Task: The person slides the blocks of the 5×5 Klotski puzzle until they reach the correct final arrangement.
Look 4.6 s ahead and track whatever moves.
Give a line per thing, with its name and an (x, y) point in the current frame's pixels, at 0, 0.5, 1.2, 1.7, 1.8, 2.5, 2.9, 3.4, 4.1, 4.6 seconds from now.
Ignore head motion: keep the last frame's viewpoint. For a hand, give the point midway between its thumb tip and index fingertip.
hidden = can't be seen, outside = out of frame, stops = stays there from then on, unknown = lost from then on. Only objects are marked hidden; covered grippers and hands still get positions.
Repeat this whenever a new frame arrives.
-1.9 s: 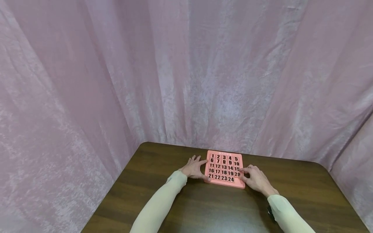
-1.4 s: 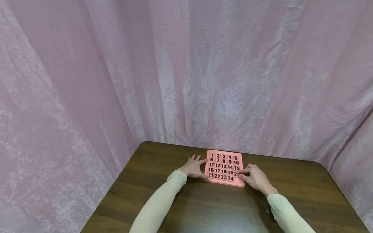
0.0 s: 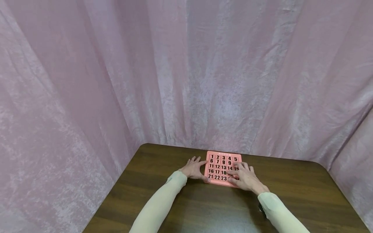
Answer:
right hand: (225, 175) (231, 174) (229, 180) (228, 177) (228, 176) (223, 176) (217, 177) (220, 178) (226, 174) (237, 175)

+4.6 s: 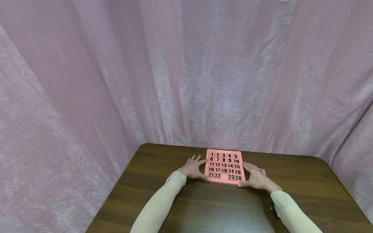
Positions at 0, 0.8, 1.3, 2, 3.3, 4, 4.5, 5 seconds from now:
pink number 18 tile: (224, 170) (224, 170) (224, 172) (224, 176) (225, 177) (224, 177) (224, 176) (230, 177)
left hand: (207, 168) (220, 173) (221, 175) (221, 177) (227, 178) (231, 177) (225, 179) (229, 180)

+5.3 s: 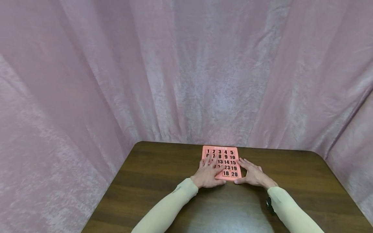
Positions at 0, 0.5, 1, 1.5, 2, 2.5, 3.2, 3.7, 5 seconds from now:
pink number 24 tile: (220, 167) (220, 167) (220, 167) (221, 168) (221, 173) (221, 173) (221, 173) (221, 173) (228, 174)
left hand: (224, 173) (224, 176) (222, 172) (220, 172) (220, 178) (230, 172) (228, 179) (228, 176) (226, 176)

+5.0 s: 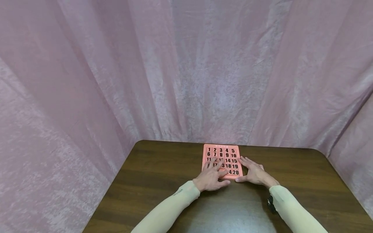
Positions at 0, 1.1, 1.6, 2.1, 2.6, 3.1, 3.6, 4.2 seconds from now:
left hand: (227, 175) (222, 174) (231, 170) (225, 169) (222, 168) (227, 162) (228, 166) (225, 166)

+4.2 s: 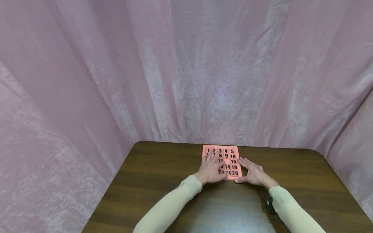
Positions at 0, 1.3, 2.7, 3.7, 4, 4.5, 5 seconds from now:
left hand: (224, 167) (227, 166) (220, 167) (221, 172) (215, 163) (215, 170) (222, 165)

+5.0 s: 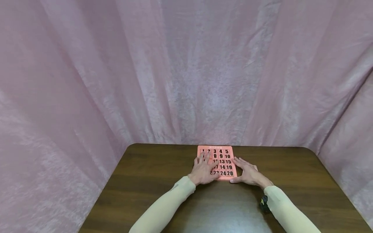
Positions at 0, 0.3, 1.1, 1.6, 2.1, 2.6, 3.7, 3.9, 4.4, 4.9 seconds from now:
left hand: (218, 166) (217, 166) (218, 174) (218, 169) (214, 167) (214, 170) (213, 170) (215, 169) (217, 170) (211, 165)

